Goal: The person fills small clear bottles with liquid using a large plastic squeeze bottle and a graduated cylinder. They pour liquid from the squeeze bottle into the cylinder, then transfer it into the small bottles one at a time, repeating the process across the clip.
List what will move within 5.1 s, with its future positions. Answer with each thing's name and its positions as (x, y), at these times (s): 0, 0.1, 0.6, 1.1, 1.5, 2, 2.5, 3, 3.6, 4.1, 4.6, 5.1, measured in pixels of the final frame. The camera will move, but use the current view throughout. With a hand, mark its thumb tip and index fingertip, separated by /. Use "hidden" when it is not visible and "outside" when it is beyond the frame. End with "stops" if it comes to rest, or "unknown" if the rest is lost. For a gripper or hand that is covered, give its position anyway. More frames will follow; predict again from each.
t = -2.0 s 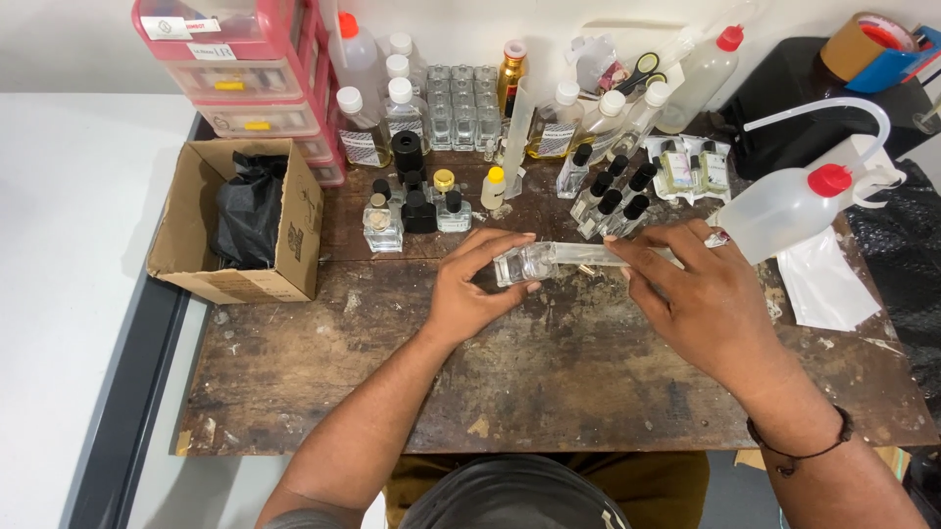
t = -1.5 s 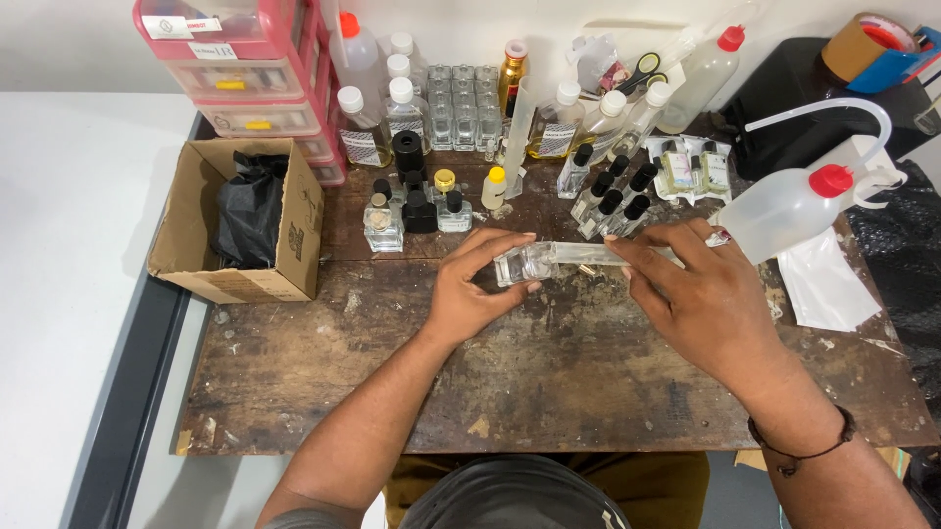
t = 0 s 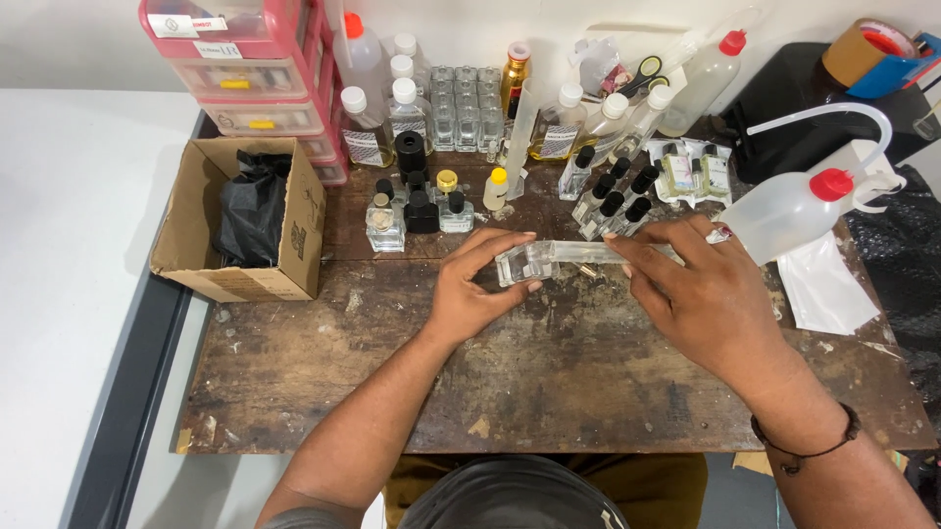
small square clear glass bottle: (523, 263) (523, 263) (531, 259) (524, 248) (520, 245) (515, 242) (518, 245) (523, 253) (534, 263) (544, 274) (548, 288) (547, 288)
small clear graduated cylinder: (600, 253) (599, 252) (571, 269) (562, 248) (563, 237) (546, 229) (548, 221) stops
gold spray pump with dip tube: (587, 270) (587, 270) hidden hidden hidden hidden hidden (594, 268) (615, 272) (583, 256) hidden hidden
left hand: (537, 284)/(527, 234) (537, 284)/(526, 235) (536, 278)/(524, 233) (532, 271)/(515, 225) (522, 267)/(505, 221) (521, 263)/(503, 216) (522, 265)/(506, 220) (526, 275)/(510, 229) (539, 284)/(526, 238) (547, 296)/(542, 249) (549, 301)/(544, 254) (553, 305)/(547, 258)
right hand: (634, 266)/(613, 242) (633, 266)/(614, 243) (574, 283)/(577, 253) (567, 257)/(571, 228) (566, 247)/(570, 223) (549, 239)/(551, 219) (564, 242)/(575, 214) (583, 283)/(590, 268) (631, 274)/(617, 262) (604, 256)/(577, 251) (572, 275)/(557, 276) (550, 278)/(578, 269)

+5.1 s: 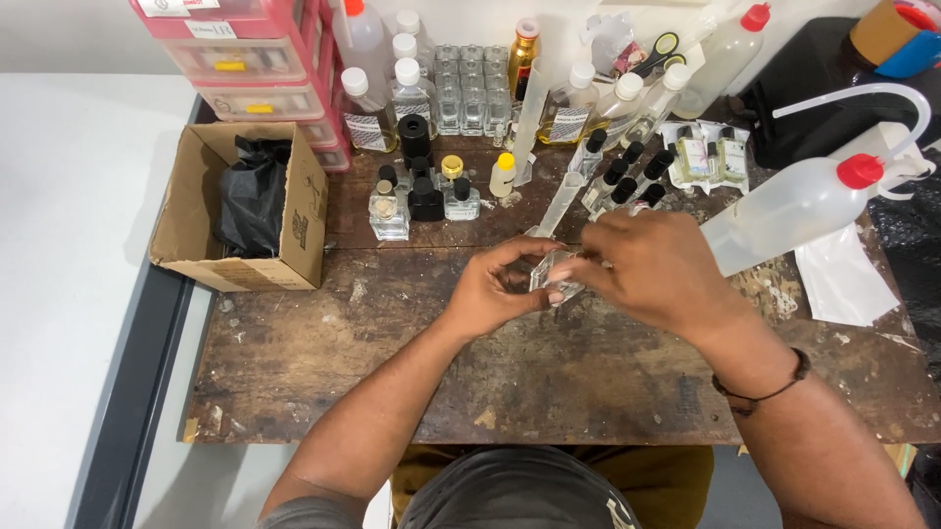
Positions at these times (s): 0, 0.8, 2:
small square clear glass bottle: (556, 279) (552, 325) (545, 283)
left hand: (562, 297)/(557, 248) (556, 330)/(574, 295) (483, 234)/(526, 232)
right hand: (559, 269)/(589, 259) (559, 301)/(589, 306) (530, 290)/(541, 266)

